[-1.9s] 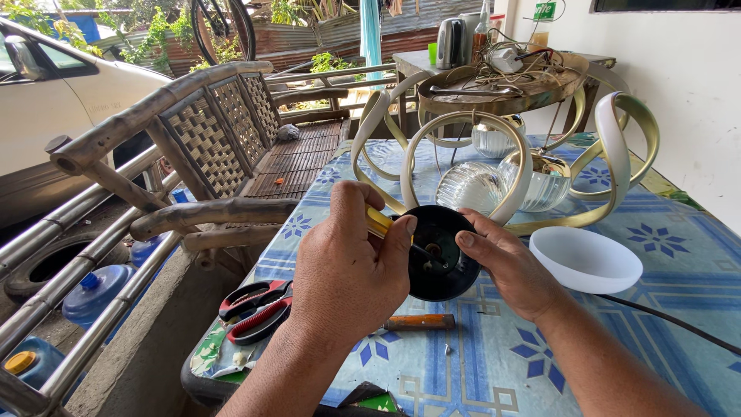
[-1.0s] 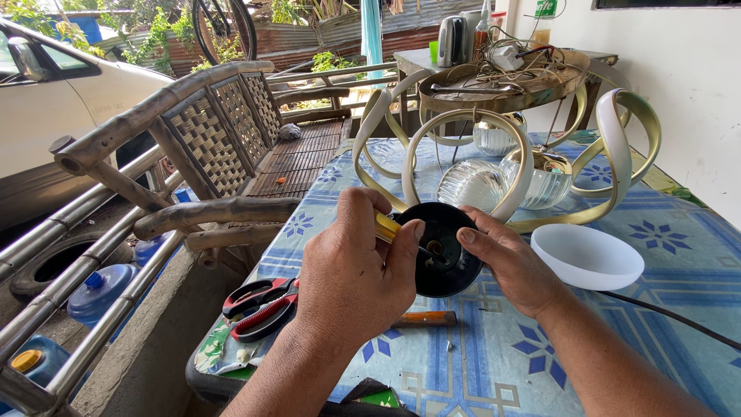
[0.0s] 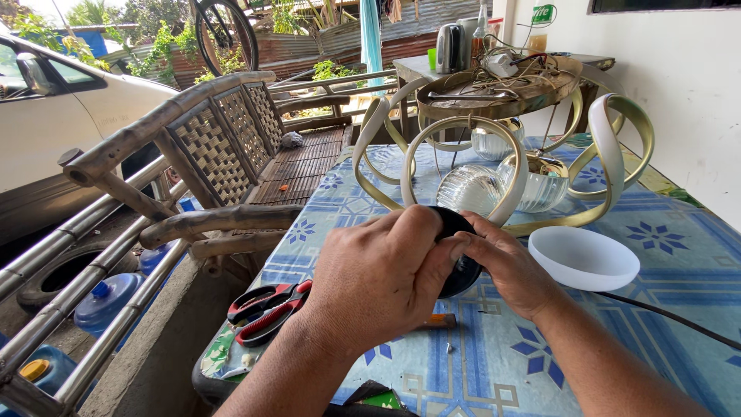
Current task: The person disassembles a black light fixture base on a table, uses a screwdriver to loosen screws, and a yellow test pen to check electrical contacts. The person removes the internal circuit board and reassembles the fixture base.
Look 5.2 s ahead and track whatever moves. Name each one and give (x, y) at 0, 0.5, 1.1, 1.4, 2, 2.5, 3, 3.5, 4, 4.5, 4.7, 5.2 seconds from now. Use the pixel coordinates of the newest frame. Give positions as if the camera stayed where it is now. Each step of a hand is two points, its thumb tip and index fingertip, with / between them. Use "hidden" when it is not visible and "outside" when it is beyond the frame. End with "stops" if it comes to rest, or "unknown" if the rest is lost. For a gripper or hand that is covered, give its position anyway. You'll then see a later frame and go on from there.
black round light fixture base: (455, 253) (459, 248) (455, 252) (439, 248) (438, 248) (439, 247) (448, 241) stops
yellow-handled screwdriver: (414, 237) (435, 248) (402, 232) (387, 225) (378, 203) (389, 242) (396, 229) stops
left hand: (453, 247)/(425, 246) (470, 259)/(422, 246) (436, 250)/(419, 236) (367, 209)/(367, 212) (359, 217)/(367, 210) (395, 247)/(389, 241) (397, 244)/(383, 252) (397, 245)/(386, 258) stops
right hand: (466, 232)/(455, 213) (463, 236)/(455, 210) (466, 230)/(451, 213) (469, 228)/(452, 216) (474, 220)/(454, 240) (478, 223)/(474, 229) (480, 280)/(486, 284) (448, 348)/(439, 339) (443, 348)/(438, 340) (445, 343)/(441, 340) (449, 344)/(442, 341) (457, 348)/(445, 343)

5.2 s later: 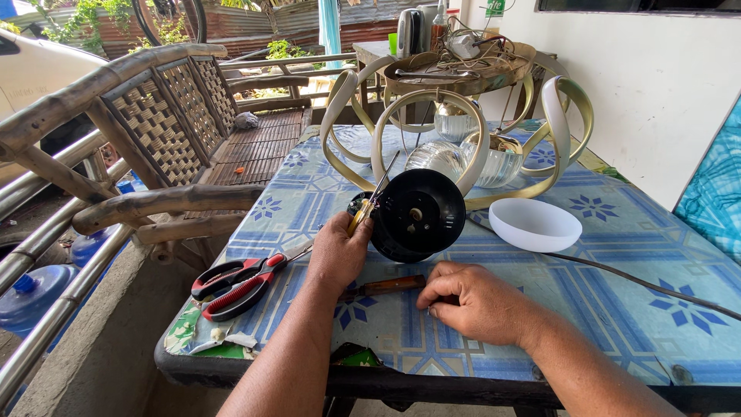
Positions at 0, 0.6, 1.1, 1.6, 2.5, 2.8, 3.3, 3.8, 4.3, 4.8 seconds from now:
yellow-handled screwdriver: (368, 205) (367, 206) (368, 206) (364, 208) (352, 195) (379, 202) (406, 215) (403, 215) (408, 217) (390, 213)
small silver screw: hidden hidden hidden (481, 192) (462, 161) (473, 157) (483, 160) (476, 164) (481, 160) (466, 171)
left hand: (369, 221)/(362, 232) (369, 220)/(362, 232) (368, 220)/(361, 232) (365, 222)/(353, 222) (357, 207)/(352, 196) (378, 213)/(375, 201) (402, 232)/(403, 215) (399, 231)/(392, 224) (404, 230)/(397, 226) (383, 222)/(376, 220)
right hand: (429, 313)/(418, 310) (422, 311)/(424, 309) (437, 278)/(438, 286) (493, 189)/(479, 187) (473, 161)/(466, 158) (485, 157)/(476, 154) (493, 159)/(481, 157) (488, 161)/(478, 161) (492, 157)/(475, 157) (479, 170)/(470, 167)

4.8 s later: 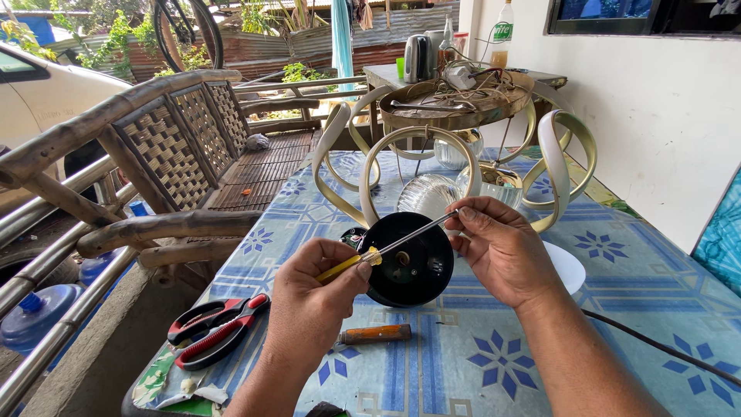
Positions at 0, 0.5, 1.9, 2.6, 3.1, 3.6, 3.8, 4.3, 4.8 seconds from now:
black round light fixture base: (406, 259) (403, 259) (406, 264) (406, 285) (395, 282) (388, 269) (390, 270) (402, 267) (405, 265)
yellow-handled screwdriver: (372, 257) (327, 238) (378, 224) (393, 215) (366, 209) (334, 227) (334, 237) (345, 249) (348, 254)
small silver screw: (454, 213) (424, 239) hidden hidden hidden hidden hidden hidden hidden
left hand: (364, 268)/(358, 263) (303, 231)/(307, 229) (396, 234)/(378, 233) (405, 225)/(393, 212) (387, 218)/(372, 214) (322, 207)/(324, 219) (313, 213)/(324, 221) (338, 226)/(338, 238) (331, 231)/(332, 242)
right hand: (470, 210)/(460, 207) (431, 242)/(425, 241) (411, 252)/(406, 235) (409, 246)/(400, 234) (404, 252)/(400, 243) (418, 252)/(410, 249) (427, 254)/(414, 237) (443, 260)/(430, 246) (442, 262)/(431, 248)

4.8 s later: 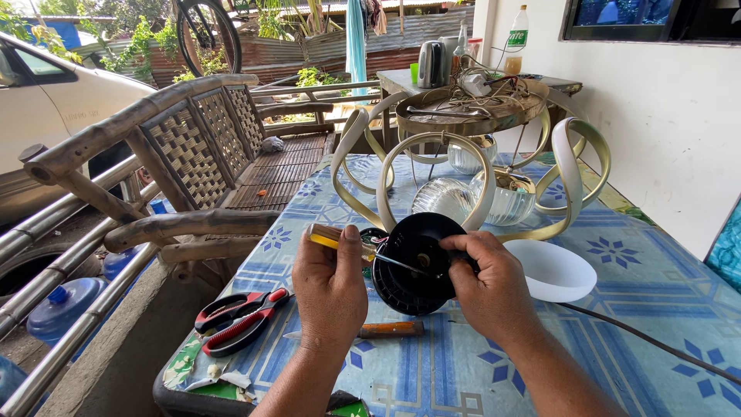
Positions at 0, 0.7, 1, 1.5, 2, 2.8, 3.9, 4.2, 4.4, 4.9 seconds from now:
yellow-handled screwdriver: (366, 251) (365, 252) (366, 252) (372, 248) (368, 242) (377, 227) (385, 221) stops
left hand: (351, 230)/(350, 240) (352, 231)/(350, 242) (353, 233)/(352, 245) (361, 235)/(359, 243) (355, 230)/(355, 237) (373, 214)/(362, 217) (394, 212)/(379, 208) (403, 215)/(385, 206) stops

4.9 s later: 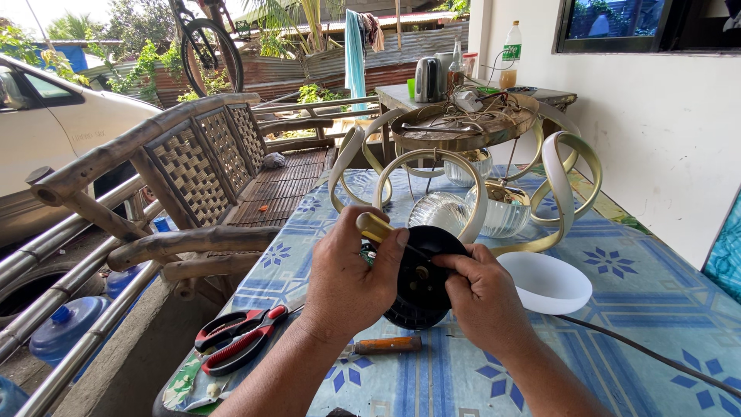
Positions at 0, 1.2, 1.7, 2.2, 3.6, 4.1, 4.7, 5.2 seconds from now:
yellow-handled screwdriver: (383, 234) (432, 218) (424, 210) (420, 201) (421, 209) (412, 199) (435, 213) (418, 200)
left hand: (399, 233)/(383, 222) (430, 240)/(431, 215) (427, 230)/(431, 210) (447, 201)/(419, 202) (435, 222)/(419, 189) (449, 185)/(420, 198) (444, 233)/(438, 213) (424, 215)/(418, 190)
right hand: (453, 277)/(436, 261) (451, 279)/(448, 235) stops

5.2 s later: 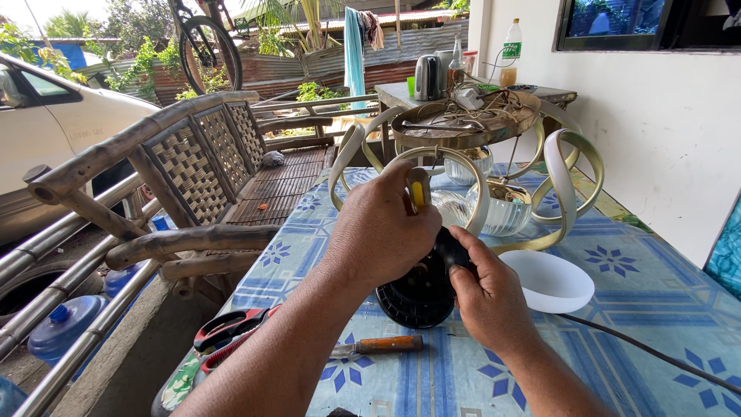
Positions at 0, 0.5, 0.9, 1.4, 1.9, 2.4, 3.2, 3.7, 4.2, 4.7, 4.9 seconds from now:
yellow-handled screwdriver: (419, 198) (406, 188) (393, 193) (394, 186) (396, 192) (399, 206) (400, 208) (415, 207) (424, 212) stops
left hand: (425, 213)/(420, 189) (420, 193)/(407, 203) (406, 201)/(400, 203) (405, 191)/(405, 191) (407, 202)/(404, 197) (409, 219)/(410, 206) (411, 222)/(408, 219) (422, 222)/(417, 217) (423, 223)/(420, 212) (429, 232)/(424, 233) (425, 235)/(421, 236)
right hand: (456, 271)/(450, 230) (447, 263)/(453, 239) (447, 257)/(439, 242) (448, 236)/(428, 236) (444, 227)/(420, 230) (440, 254)/(416, 247) (449, 265)/(425, 258) (445, 259)/(434, 246) (431, 247)/(418, 243) (427, 246)/(415, 249) (428, 246)/(417, 251)

